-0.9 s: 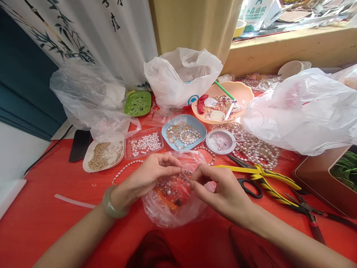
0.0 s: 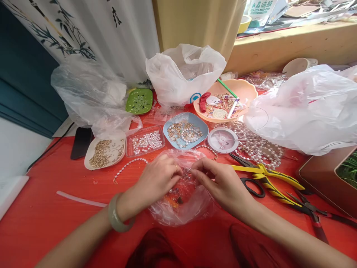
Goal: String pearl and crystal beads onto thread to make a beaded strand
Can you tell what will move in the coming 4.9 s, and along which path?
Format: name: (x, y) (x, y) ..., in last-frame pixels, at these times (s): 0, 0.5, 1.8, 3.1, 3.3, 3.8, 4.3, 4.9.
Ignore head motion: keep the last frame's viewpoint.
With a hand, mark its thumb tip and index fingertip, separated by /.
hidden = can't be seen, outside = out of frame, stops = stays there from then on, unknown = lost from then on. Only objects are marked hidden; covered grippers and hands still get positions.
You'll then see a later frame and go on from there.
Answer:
left hand: (180, 175)/(182, 178) (179, 175)/(181, 176) (185, 164)/(184, 166) (175, 174)/(179, 176) (177, 177)/(179, 179) (182, 172)/(181, 171) (183, 165)/(181, 166) (184, 166)/(182, 168)
right hand: (193, 171)/(194, 178) (193, 171)/(193, 178) (195, 177)/(196, 185) (193, 172)/(193, 178) (193, 171)/(193, 178) (193, 174)/(192, 182) (194, 177)/(194, 185) (194, 179)/(193, 186)

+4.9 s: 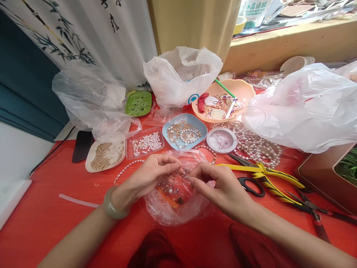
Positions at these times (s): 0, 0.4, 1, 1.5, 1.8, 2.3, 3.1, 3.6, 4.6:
left hand: (182, 166)/(181, 169) (182, 167)/(180, 169) (182, 183)/(187, 187) (184, 192)/(186, 193) (183, 171)/(181, 169) (182, 166)/(180, 167) (172, 183)/(175, 187) (175, 189)/(177, 195) (180, 168)/(179, 166)
right hand: (192, 179)/(192, 187) (191, 178)/(192, 186) (192, 172)/(191, 178) (191, 172)/(191, 178) (191, 175)/(192, 184) (192, 177)/(193, 186) (191, 175)/(191, 183) (191, 176)/(191, 184) (191, 177)/(192, 186)

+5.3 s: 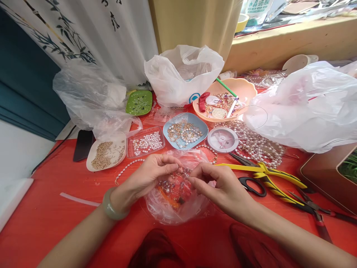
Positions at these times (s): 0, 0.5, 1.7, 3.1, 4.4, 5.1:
thin clear thread with crystal beads: (187, 174) (187, 174) (187, 185) (170, 101) (183, 105) (207, 122)
left hand: (182, 167)/(182, 167) (182, 166)/(182, 166) (187, 181)/(188, 185) (106, 63)/(94, 56) (124, 81)/(121, 82) (187, 112)/(184, 110)
right hand: (191, 179)/(192, 188) (193, 179)/(194, 188) (185, 190)/(182, 185) (237, 111)/(223, 122) (231, 121)/(226, 126) (220, 131)/(219, 141)

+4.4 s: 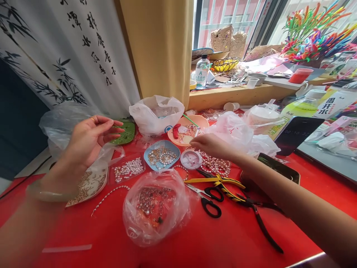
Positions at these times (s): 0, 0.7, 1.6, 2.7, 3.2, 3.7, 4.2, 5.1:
thin clear thread with crystal beads: (156, 136) (160, 148) (160, 187) (162, 180) (164, 183) (164, 184) (161, 188) (162, 198)
left hand: (115, 123)/(113, 124) (151, 144)/(150, 143) (142, 205)/(144, 203) (156, 176)/(157, 175) (160, 180)/(161, 180) (161, 184)/(161, 182) (153, 184)/(157, 185) (157, 189)/(157, 191)
right hand: (188, 145)/(186, 149) (165, 152)/(165, 156) (166, 189)/(165, 194) (166, 183)/(168, 189) (169, 186)/(170, 191) (167, 187)/(168, 192) (167, 184)/(165, 179) (168, 201)/(163, 203)

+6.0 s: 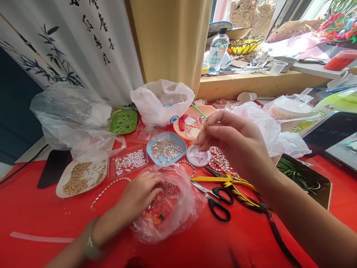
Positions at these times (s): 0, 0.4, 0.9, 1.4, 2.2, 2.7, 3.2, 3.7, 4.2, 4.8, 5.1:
thin clear thread with crystal beads: (196, 146) (190, 152) (174, 172) (167, 183) (166, 185) (168, 183) (166, 186) (166, 188) (166, 187) (165, 186) (166, 183)
left hand: (161, 186)/(164, 187) (160, 186)/(163, 186) (154, 183)/(161, 185) (157, 184)/(158, 187) (159, 183)/(162, 184) (158, 185)/(159, 187) (163, 186)/(163, 183) (163, 186)/(163, 185) (165, 186)/(163, 186) (159, 184)/(161, 183) (157, 184)/(160, 186)
right hand: (207, 129)/(207, 132) (196, 144)/(197, 146) (180, 171)/(178, 175) (174, 185)/(171, 189) (173, 188)/(173, 192) (174, 184)/(174, 188) (173, 191)/(172, 196) (172, 191)/(172, 196) (172, 192)/(171, 197) (169, 187)/(169, 192) (170, 183)/(170, 188)

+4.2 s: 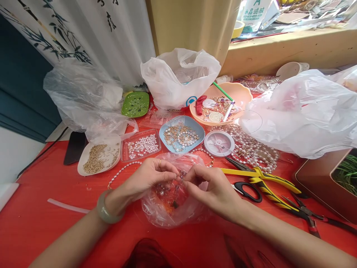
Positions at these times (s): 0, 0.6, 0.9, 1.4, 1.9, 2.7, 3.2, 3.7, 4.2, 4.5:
left hand: (180, 178)/(178, 176) (174, 173)/(176, 172) (171, 173)/(174, 175) (170, 172)/(172, 174) (173, 175)/(175, 176) (177, 176)/(176, 174) (178, 177)/(176, 175) stops
right hand: (188, 184)/(188, 190) (185, 178)/(185, 184) (186, 174)/(186, 179) (186, 174)/(186, 180) (186, 174)/(186, 179) (186, 183)/(186, 191) stops

